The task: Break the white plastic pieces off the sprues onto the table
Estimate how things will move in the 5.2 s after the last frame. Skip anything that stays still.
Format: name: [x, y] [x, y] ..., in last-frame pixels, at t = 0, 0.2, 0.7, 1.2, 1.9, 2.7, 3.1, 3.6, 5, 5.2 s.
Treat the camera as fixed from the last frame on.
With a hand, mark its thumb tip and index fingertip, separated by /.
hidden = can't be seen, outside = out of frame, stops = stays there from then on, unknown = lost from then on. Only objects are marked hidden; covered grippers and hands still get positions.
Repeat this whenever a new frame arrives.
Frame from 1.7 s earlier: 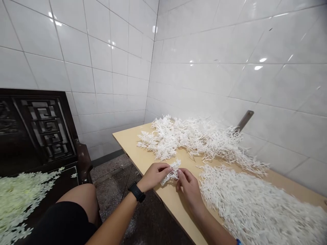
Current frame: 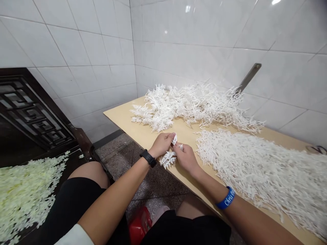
white plastic branched sprue bunch: [171, 152] [174, 150] [173, 156] [172, 156] [176, 148] [171, 154] [175, 151] [175, 151] [184, 143] [183, 142]
left hand: [175, 134]/[170, 145] [176, 133]/[177, 143] [175, 134]/[177, 144] [172, 133]/[172, 136] [176, 134]/[178, 136] [171, 129]/[173, 140] [172, 134]/[176, 130] [179, 136]/[183, 140] [183, 144]/[186, 140] [180, 140]/[181, 139]
right hand: [174, 147]/[179, 156] [177, 143]/[180, 153] [172, 147]/[174, 158] [174, 148]/[173, 156] [179, 142]/[175, 142] [171, 147]/[172, 156] [179, 144]/[174, 146] unknown

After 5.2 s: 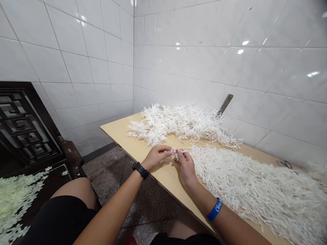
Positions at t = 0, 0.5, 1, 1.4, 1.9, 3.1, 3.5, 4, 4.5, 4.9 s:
white plastic branched sprue bunch: [175, 155] [172, 156] [171, 156] [170, 157] [168, 160] [165, 160] [171, 156] [173, 155] [170, 158] [165, 168]
left hand: [173, 153]/[174, 152] [171, 154]/[170, 155] [167, 146]/[175, 149] [173, 152]/[178, 153] [172, 154]/[178, 155] [165, 145]/[166, 150] [171, 150]/[170, 148] [171, 148]/[176, 149] [174, 151]/[177, 154] [164, 141]/[167, 146]
right hand: [178, 151]/[176, 154] [164, 158]/[164, 159] [170, 155]/[167, 155] [168, 155]/[167, 159] [165, 156]/[162, 158] [161, 161]/[163, 171] [174, 154]/[170, 157] [174, 154]/[171, 156] [168, 156]/[166, 159] [164, 162]/[166, 170]

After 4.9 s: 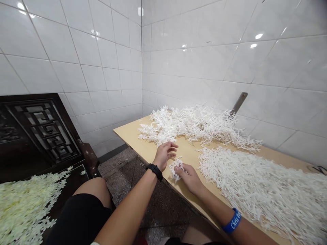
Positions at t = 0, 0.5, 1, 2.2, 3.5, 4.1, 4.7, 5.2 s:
white plastic branched sprue bunch: [176, 169] [194, 154] [184, 162] [176, 163] [182, 159] [180, 164] [180, 164] [187, 158]
left hand: [174, 142]/[177, 147] [182, 153]/[183, 149] [183, 148]/[189, 155] [179, 146]/[180, 149] [185, 154]/[192, 151] [185, 154]/[195, 157] [184, 149]/[186, 151] [185, 151]/[186, 152]
right hand: [175, 164]/[177, 172] [192, 151]/[193, 160] [184, 158]/[184, 165] [176, 166]/[178, 176] [184, 156]/[178, 157] [182, 159]/[178, 164] [180, 160]/[181, 170] [189, 153]/[187, 159]

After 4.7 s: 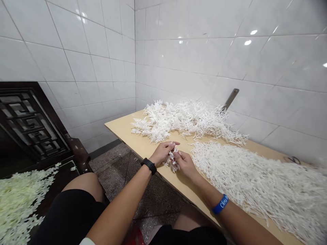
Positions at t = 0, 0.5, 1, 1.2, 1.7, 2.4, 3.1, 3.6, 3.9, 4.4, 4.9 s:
white plastic branched sprue bunch: [173, 158] [180, 153] [179, 154] [179, 154] [176, 157] [180, 152] [180, 151] [182, 148] [181, 149] stops
left hand: [177, 144]/[179, 146] [177, 145]/[178, 146] [181, 148]/[184, 147] [182, 149]/[186, 152] [171, 139]/[173, 140] [178, 144]/[183, 145] [175, 144]/[174, 145] [175, 141]/[180, 143] [177, 144]/[179, 144] [181, 150]/[178, 147] [180, 151]/[180, 149]
right hand: [173, 154]/[173, 164] [182, 148]/[179, 154] [181, 147]/[178, 157] [180, 148]/[176, 157] [176, 152]/[173, 160] [178, 150]/[178, 159] [180, 153]/[174, 155] [189, 145]/[184, 147] [189, 145]/[186, 149] [179, 149]/[179, 148] [183, 146]/[183, 149]

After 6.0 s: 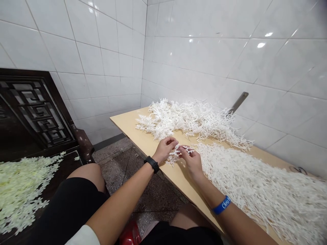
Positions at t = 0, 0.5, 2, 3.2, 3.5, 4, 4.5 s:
left hand: [179, 142]/[176, 144] [181, 141]/[185, 141] [174, 137]/[180, 141] [173, 148]/[175, 144] [174, 152]/[172, 152] [175, 144]/[171, 145] [174, 144]/[171, 143]
right hand: [180, 148]/[179, 148] [181, 149]/[183, 147] [177, 152]/[180, 161] [187, 146]/[188, 155] [187, 147]/[189, 156] [186, 147]/[187, 157] [180, 151]/[176, 149]

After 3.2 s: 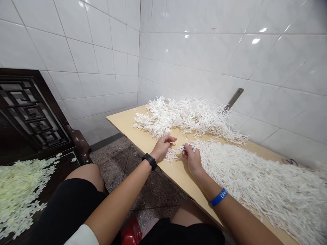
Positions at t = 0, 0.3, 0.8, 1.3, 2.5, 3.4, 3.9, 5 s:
white plastic branched sprue bunch: [184, 148] [186, 147] [183, 148] [175, 148] [175, 148] [173, 147] [173, 146] [175, 148]
left hand: [171, 145]/[173, 142] [172, 150]/[170, 149] [172, 141]/[169, 142] [171, 142]/[168, 141] [172, 145]/[169, 144] [172, 144]/[169, 143] [170, 144]/[169, 143] [172, 144]/[174, 146]
right hand: [184, 143]/[185, 152] [185, 143]/[186, 153] [183, 144]/[184, 154] [177, 148]/[173, 147] [177, 146]/[173, 145] [174, 149]/[170, 147] [175, 146]/[171, 146] [179, 145]/[174, 146]

